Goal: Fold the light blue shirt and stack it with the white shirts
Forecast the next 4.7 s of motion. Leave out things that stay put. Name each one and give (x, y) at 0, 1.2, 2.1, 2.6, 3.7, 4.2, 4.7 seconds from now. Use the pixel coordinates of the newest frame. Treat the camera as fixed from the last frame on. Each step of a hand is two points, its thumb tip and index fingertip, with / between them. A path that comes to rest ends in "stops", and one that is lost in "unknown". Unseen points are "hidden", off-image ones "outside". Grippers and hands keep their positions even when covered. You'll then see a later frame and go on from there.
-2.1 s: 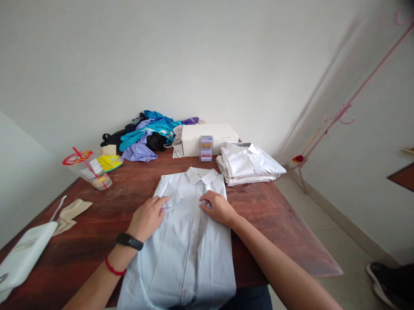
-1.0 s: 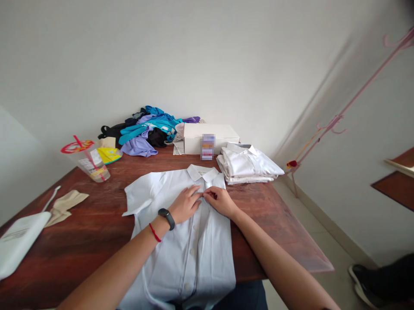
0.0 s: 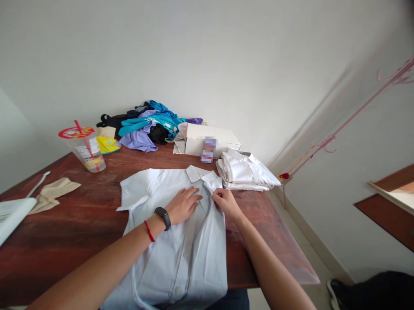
light blue button-up shirt: (179, 235) (174, 231) (144, 217) hidden (148, 238) (155, 238) (155, 238)
left hand: (196, 203)/(203, 198) (171, 168)/(172, 171) (114, 161)/(110, 152) unknown
right hand: (213, 197)/(217, 201) (203, 200)/(205, 203) (204, 199)/(203, 202) (203, 202)/(201, 204) (202, 206)/(200, 182) (216, 187)/(211, 178) (221, 185)/(215, 177)

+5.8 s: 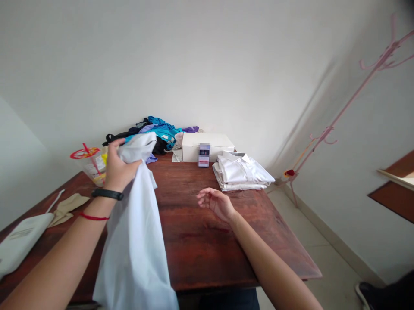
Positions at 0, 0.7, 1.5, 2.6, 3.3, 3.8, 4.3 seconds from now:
light blue button-up shirt: (136, 228) (130, 218) (125, 212) stops
left hand: (140, 153)/(124, 141) (182, 174)/(174, 158) (194, 197)/(198, 190) (216, 222)/(233, 204) (204, 196)/(211, 196) (186, 195)/(191, 196) (191, 204)/(194, 206)
right hand: (210, 191)/(201, 193) (201, 199)/(193, 202) (188, 211)/(183, 199) unknown

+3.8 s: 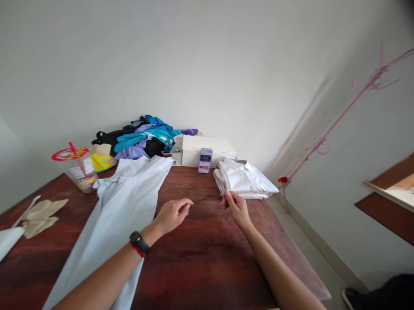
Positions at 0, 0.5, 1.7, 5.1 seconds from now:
white collared shirt: (246, 177) (246, 177) (247, 177) (191, 246)
left hand: (188, 206)/(193, 206) (192, 216)/(196, 217) (193, 216)/(196, 218) unknown
right hand: (226, 192)/(221, 197) (237, 186)/(234, 193) (255, 183)/(250, 183) (212, 211)/(210, 198)

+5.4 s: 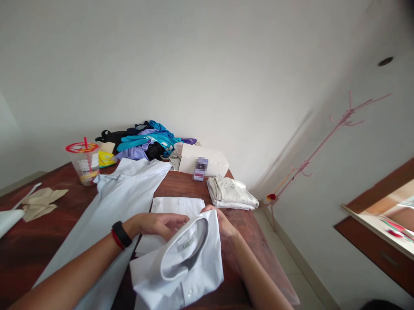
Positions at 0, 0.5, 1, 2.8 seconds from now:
white collared shirt: (179, 254) (188, 262) (209, 294) (183, 264)
left hand: (173, 244)/(195, 232) outside/(166, 305) outside unknown
right hand: (204, 224)/(205, 215) (239, 208)/(240, 209) (300, 210)/(302, 219) (299, 225)/(287, 221)

